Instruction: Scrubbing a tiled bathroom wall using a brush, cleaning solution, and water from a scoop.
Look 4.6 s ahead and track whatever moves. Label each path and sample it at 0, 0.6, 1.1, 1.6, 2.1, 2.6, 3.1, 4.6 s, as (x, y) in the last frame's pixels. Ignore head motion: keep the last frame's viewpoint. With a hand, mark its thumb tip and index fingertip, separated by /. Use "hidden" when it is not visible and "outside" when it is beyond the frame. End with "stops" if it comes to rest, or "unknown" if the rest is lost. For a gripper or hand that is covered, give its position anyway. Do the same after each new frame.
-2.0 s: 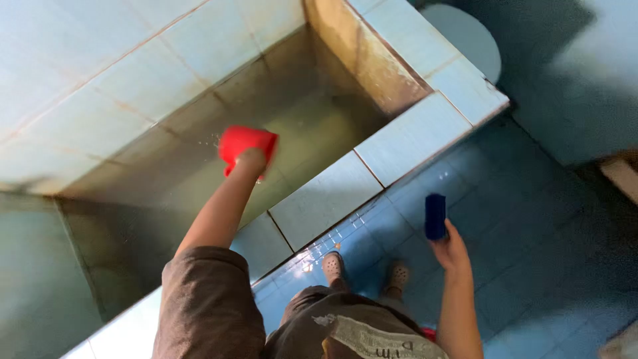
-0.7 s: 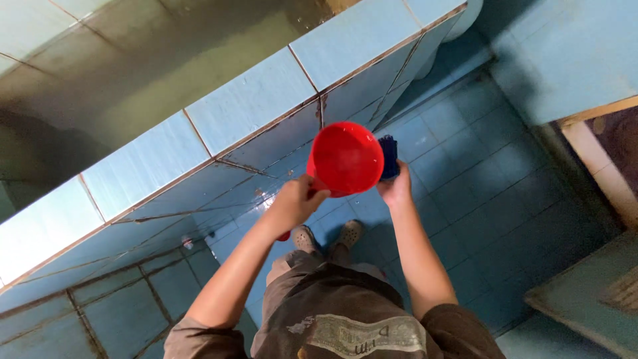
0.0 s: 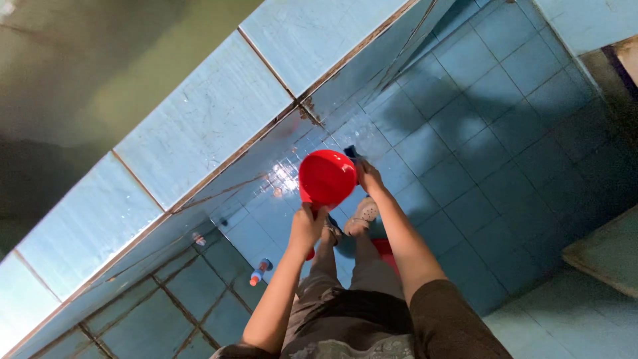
red plastic water scoop: (327, 178) (310, 199) (311, 194) (280, 200) (305, 190) (370, 176) (424, 160) (236, 164)
blue scrub brush: (354, 159) (370, 190) (348, 188) (362, 188) (401, 192) (425, 197) hidden (424, 108)
left hand: (326, 208)/(314, 209) (314, 226)/(311, 225) (315, 228)/(305, 218) (289, 225)/(279, 225) (312, 221)/(307, 215) (350, 213)/(350, 208) (392, 201)/(393, 195) (243, 168)/(242, 170)
right hand: (364, 159)/(360, 157) (377, 185)/(371, 192) (348, 182)/(342, 188) (370, 185)/(365, 191) (411, 192)/(404, 195) (433, 196)/(424, 198) (429, 156)/(413, 145) (441, 114)/(424, 107)

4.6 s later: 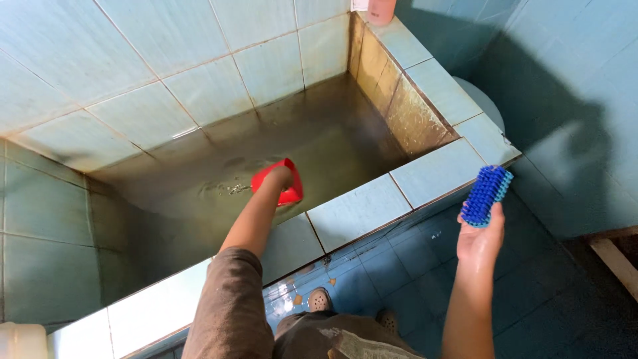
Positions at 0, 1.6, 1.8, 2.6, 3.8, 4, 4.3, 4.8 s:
red plastic water scoop: (281, 183) outside outside (232, 318) (262, 296) (267, 294) (271, 305) (313, 302)
blue scrub brush: (485, 195) (334, 306) (305, 295) (288, 283) hidden hidden hidden (303, 281)
blue cleaner bottle with orange label: (243, 310) (243, 310) (243, 310) (243, 310) (243, 310) (243, 310) (243, 310) (247, 297)
orange bottle cap: (228, 319) (228, 319) (228, 319) (228, 319) (228, 319) (228, 319) (228, 319) (232, 304)
left hand: (286, 189)/(283, 191) outside outside (257, 336)/(256, 337) (275, 300)/(276, 297) (275, 289)/(284, 290) (285, 295)/(288, 290) (222, 327)/(203, 327)
right hand: (501, 205)/(485, 196) (342, 306)/(329, 311) (319, 301)/(308, 304) (291, 299)/(287, 280) (285, 304)/(293, 297) (291, 302)/(299, 298) (294, 312)/(303, 309) (333, 304)/(340, 309)

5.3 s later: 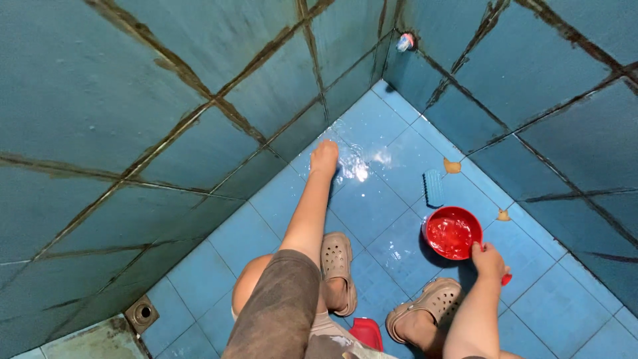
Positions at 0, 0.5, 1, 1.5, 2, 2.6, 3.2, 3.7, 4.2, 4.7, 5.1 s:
red plastic water scoop: (453, 233) (402, 185) (356, 75) (409, 165) (395, 92) (396, 203) stops
blue cleaner bottle with orange label: (328, 159) (319, 175) (309, 189) (311, 198) (314, 195) (327, 190) (361, 177) (355, 151) (342, 172) (343, 182) (339, 183)
orange bottle cap: hidden hidden hidden hidden (313, 180) (329, 176) (329, 149) (329, 120) (315, 150) (315, 163) (311, 166)
left hand: (330, 150)/(331, 149) (325, 177)/(325, 175) (296, 187)/(293, 182) (306, 190)/(301, 186) (308, 192)/(302, 182) (320, 188)/(317, 183) (355, 169)/(343, 161) (326, 152)/(314, 136) (309, 176)/(301, 149) (315, 178)/(300, 165) (311, 178)/(309, 170)
right hand: (472, 242)/(478, 250) (410, 196)/(414, 213) (373, 100)/(369, 107) (406, 166)/(406, 164) (408, 119)/(398, 130) (405, 222)/(406, 228) (355, 200)/(350, 179) (347, 182)/(354, 157) (340, 200)/(340, 173) (344, 208)/(343, 182) (339, 212)/(343, 183)

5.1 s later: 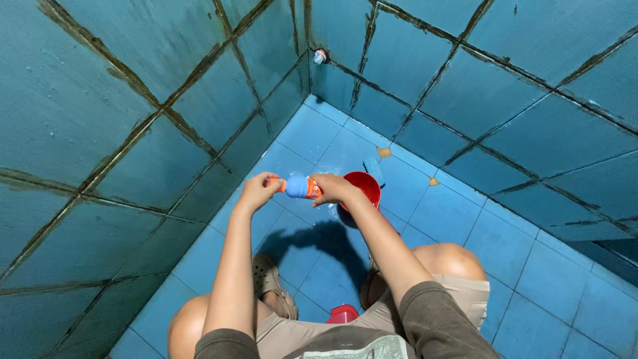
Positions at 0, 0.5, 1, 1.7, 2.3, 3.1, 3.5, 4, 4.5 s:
red plastic water scoop: (362, 190) (362, 190) (362, 190) (361, 193) (473, 49) (337, 197) (320, 199) stops
blue cleaner bottle with orange label: (308, 187) (314, 182) (309, 173) (282, 185) (273, 181) (265, 191) (267, 199) (294, 184) (312, 134)
orange bottle cap: (278, 184) (257, 188) (275, 202) hidden hidden hidden hidden hidden (263, 214)
left hand: (281, 183)/(278, 178) (256, 171)/(259, 192) (278, 193)/(275, 196) (303, 202)/(290, 195) (295, 194)/(282, 188) (287, 201)/(270, 193) (284, 210)/(267, 202) (303, 211)/(292, 197) (270, 200)/(262, 199)
right hand: (314, 208)/(311, 182) (320, 198)/(325, 178) (300, 182)/(303, 174) (371, 209)/(380, 213) (516, 67)/(523, 66) (345, 209)/(359, 215) (332, 217)/(344, 218) (289, 197)/(291, 184) (313, 139)/(309, 125)

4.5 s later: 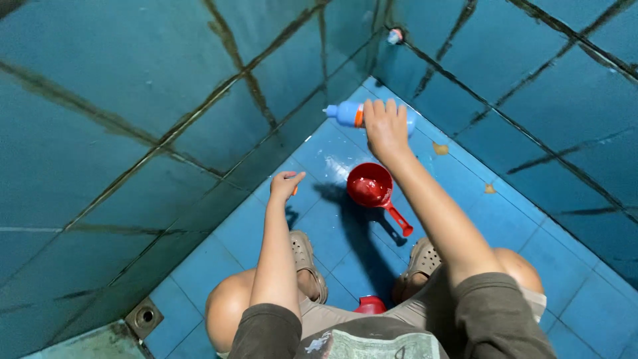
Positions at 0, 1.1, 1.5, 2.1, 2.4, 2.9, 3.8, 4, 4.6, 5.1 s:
blue cleaner bottle with orange label: (369, 116) (368, 49) (358, 97) (321, 140) (384, 101) (400, 100) (370, 128) (338, 168) (333, 126) (372, 90)
left hand: (306, 176)/(296, 175) (287, 169)/(287, 174) (312, 176)/(310, 179) (311, 171)/(309, 170) (297, 167)/(294, 167) (295, 166)/(295, 166) (297, 169)/(296, 168) (297, 173)/(293, 174) (295, 175)/(290, 178) (295, 176)/(291, 179)
right hand: (368, 121)/(368, 105) (363, 47)/(362, 44) (356, 110)/(361, 104) (331, 143)/(335, 135) (375, 116)/(387, 108) (389, 111)/(407, 107) (359, 139)/(377, 135) (334, 175)/(348, 171) (323, 127)/(325, 122) (362, 88)/(362, 88)

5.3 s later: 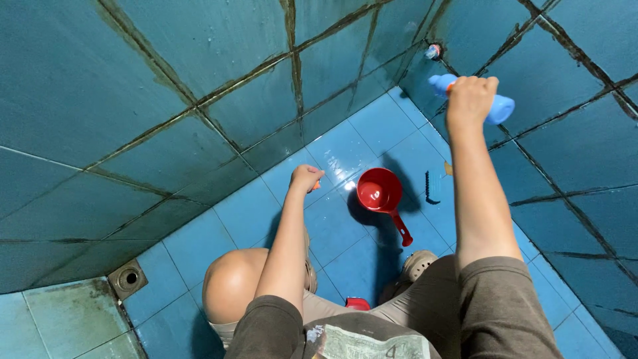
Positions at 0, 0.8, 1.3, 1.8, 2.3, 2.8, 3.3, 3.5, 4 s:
blue cleaner bottle with orange label: (472, 97) (485, 112) (416, 125) (358, 140) (366, 140) (383, 140) (401, 133) (418, 129) (430, 133)
orange bottle cap: (316, 185) (314, 184) (311, 187) (309, 199) stops
left hand: (324, 172)/(318, 173) (322, 171)/(317, 174) (319, 174)/(314, 177) (315, 189)/(311, 194) stops
right hand: (463, 88)/(464, 91) (480, 101)/(480, 106) (407, 122)/(407, 121) (354, 143)/(351, 140) (360, 144)/(357, 140) (376, 142)/(374, 138) (393, 133)/(391, 131) (413, 129)/(409, 126) (427, 132)/(422, 129)

